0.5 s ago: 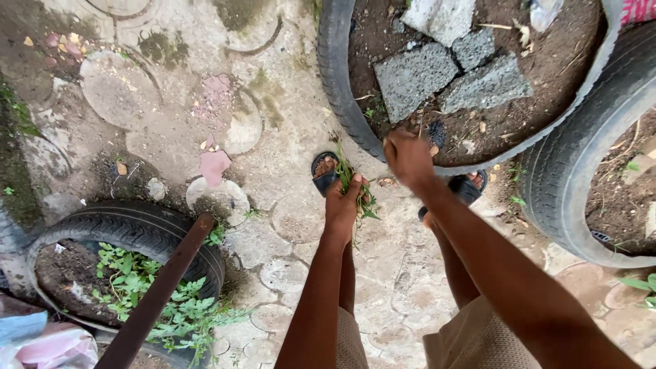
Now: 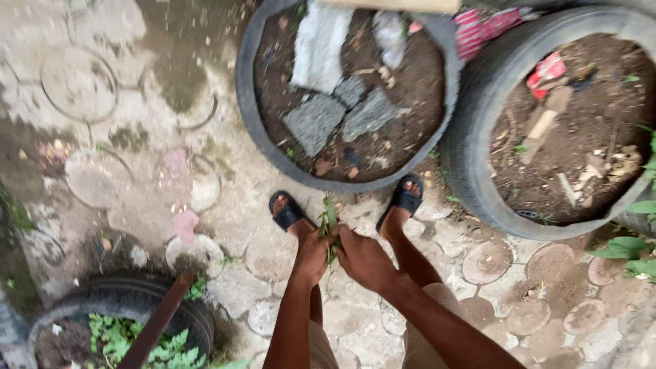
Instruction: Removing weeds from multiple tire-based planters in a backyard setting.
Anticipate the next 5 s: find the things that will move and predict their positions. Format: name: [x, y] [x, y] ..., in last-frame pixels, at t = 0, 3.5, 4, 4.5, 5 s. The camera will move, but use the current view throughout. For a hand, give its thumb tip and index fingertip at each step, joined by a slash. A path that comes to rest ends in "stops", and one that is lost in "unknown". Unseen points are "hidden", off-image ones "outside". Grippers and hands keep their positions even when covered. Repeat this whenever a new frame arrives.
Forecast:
bunch of green weeds: [329, 228] outside outside outside outside
left hand: [334, 227]/[342, 229] outside outside outside outside

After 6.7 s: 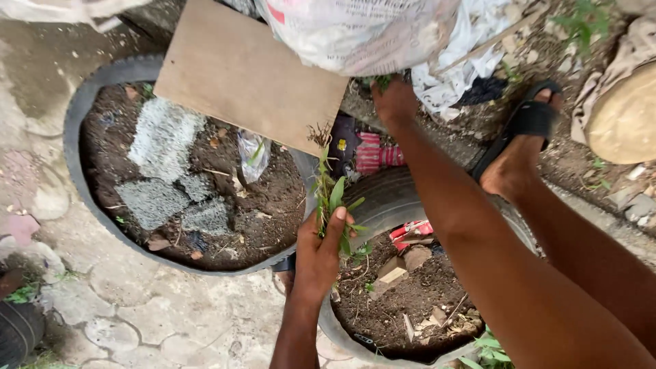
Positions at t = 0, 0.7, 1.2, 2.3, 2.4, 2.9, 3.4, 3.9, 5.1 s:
bunch of green weeds: [332, 205] [370, 161] [426, 113] [505, 95] [504, 95] [478, 133] [466, 155] [465, 341] hidden
left hand: [340, 210]/[349, 221] [378, 157]/[386, 157] [440, 117]/[436, 115] [509, 84]/[514, 93] [508, 83]/[509, 94] [484, 122]/[487, 131] [472, 150]/[472, 159] [478, 327]/[478, 306] unknown
right hand: [373, 84]/[391, 86] [402, 143]/[409, 154] [501, 87]/[503, 78] [543, 93]/[536, 83] [533, 98]/[534, 89] [586, 69]/[541, 87] [577, 65]/[576, 64] outside/[566, 364] unknown

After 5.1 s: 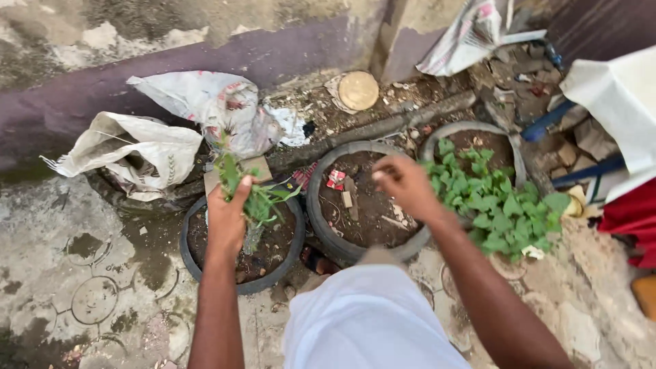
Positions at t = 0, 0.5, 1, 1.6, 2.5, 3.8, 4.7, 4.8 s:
bunch of green weeds: [247, 191] [407, 315] outside outside outside outside hidden hidden
left hand: [248, 180]/[255, 182] [415, 309]/[416, 305] outside outside outside outside unknown
right hand: [379, 178]/[378, 171] outside outside outside outside outside outside outside

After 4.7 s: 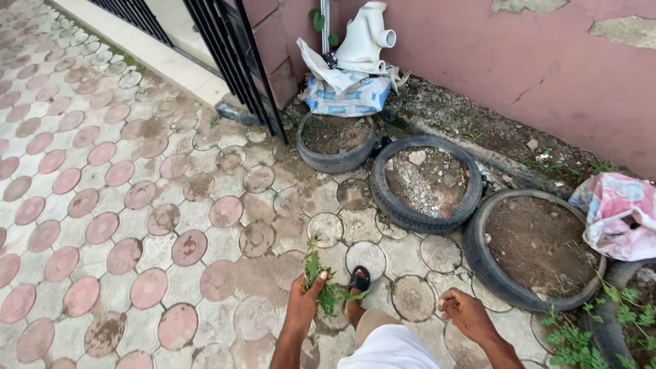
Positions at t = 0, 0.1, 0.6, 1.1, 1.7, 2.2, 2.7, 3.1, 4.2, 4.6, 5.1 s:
bunch of green weeds: [322, 282] [305, 258] [289, 172] [287, 109] [298, 126] [331, 156] [338, 154] [336, 165] [345, 164] stops
left hand: [324, 273]/[329, 277] [310, 251]/[316, 256] [290, 162]/[295, 170] [290, 104]/[293, 113] [302, 122]/[301, 128] [331, 158]/[329, 160] [339, 154]/[339, 157] [338, 166]/[336, 170] [347, 162]/[347, 166] stops
right hand: [441, 301]/[440, 302] [425, 271]/[424, 272] [350, 169]/[353, 171] [340, 157]/[341, 157] [326, 175]/[330, 172] [354, 187]/[358, 181] [364, 188]/[366, 189] [349, 175]/[347, 177] [378, 213]/[379, 213] [366, 201]/[364, 201] [357, 201]/[361, 205]

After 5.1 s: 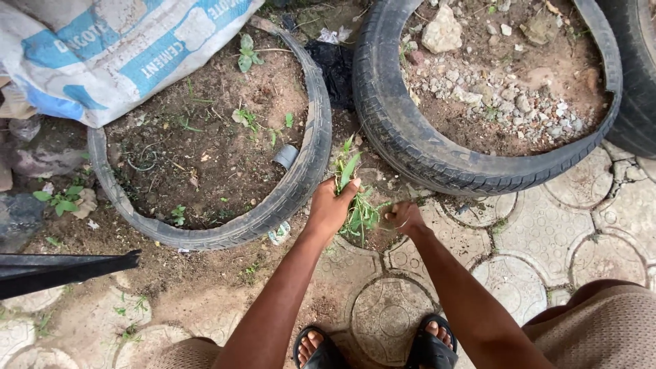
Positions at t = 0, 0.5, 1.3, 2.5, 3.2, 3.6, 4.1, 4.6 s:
bunch of green weeds: [354, 195] [329, 175] [176, 195] [214, 167] [202, 149] [149, 178] [120, 226] [149, 195]
small broad-leaved weed: [247, 53] [247, 53] [247, 53] [247, 53] [247, 53] [245, 52] [247, 66] [249, 80]
left hand: [356, 184]/[357, 193] [331, 163]/[337, 170] [176, 193]/[193, 201] [205, 153]/[219, 161] [185, 137]/[199, 149] [139, 169]/[160, 175] [117, 219]/[134, 224] [137, 183]/[155, 188]
right hand: [387, 213]/[397, 211] [346, 166]/[343, 164] [247, 134]/[251, 103] [225, 165]/[212, 160] [251, 63]/[255, 55] [245, 64]/[247, 30] [249, 54]/[247, 52] [264, 66]/[262, 60]

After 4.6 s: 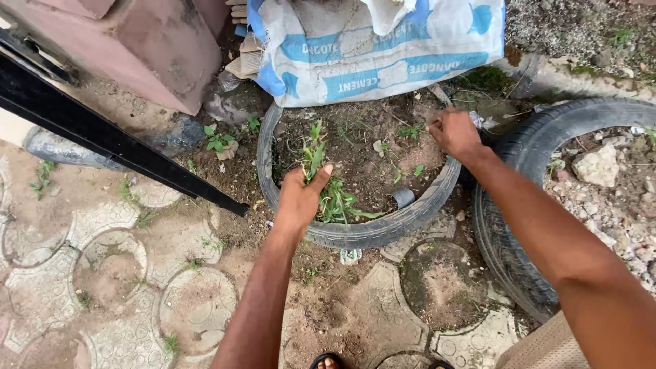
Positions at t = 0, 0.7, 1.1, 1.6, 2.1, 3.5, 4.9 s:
bunch of green weeds: [327, 182] [330, 183] [348, 172] [325, 172] [324, 180] [303, 180] [273, 193]
small broad-leaved weed: [411, 131] [409, 106] hidden hidden hidden hidden hidden
left hand: [327, 171]/[331, 180] [332, 173]/[335, 177] [343, 151]/[343, 162] [326, 158]/[325, 162] [324, 166]/[326, 173] [303, 168]/[305, 171] [269, 180]/[276, 188]
right hand: [431, 127]/[430, 122] [421, 105]/[422, 106] [355, 163]/[355, 159] [382, 148]/[392, 136] [363, 139]/[363, 142] [326, 129]/[334, 135] [302, 173]/[300, 174]

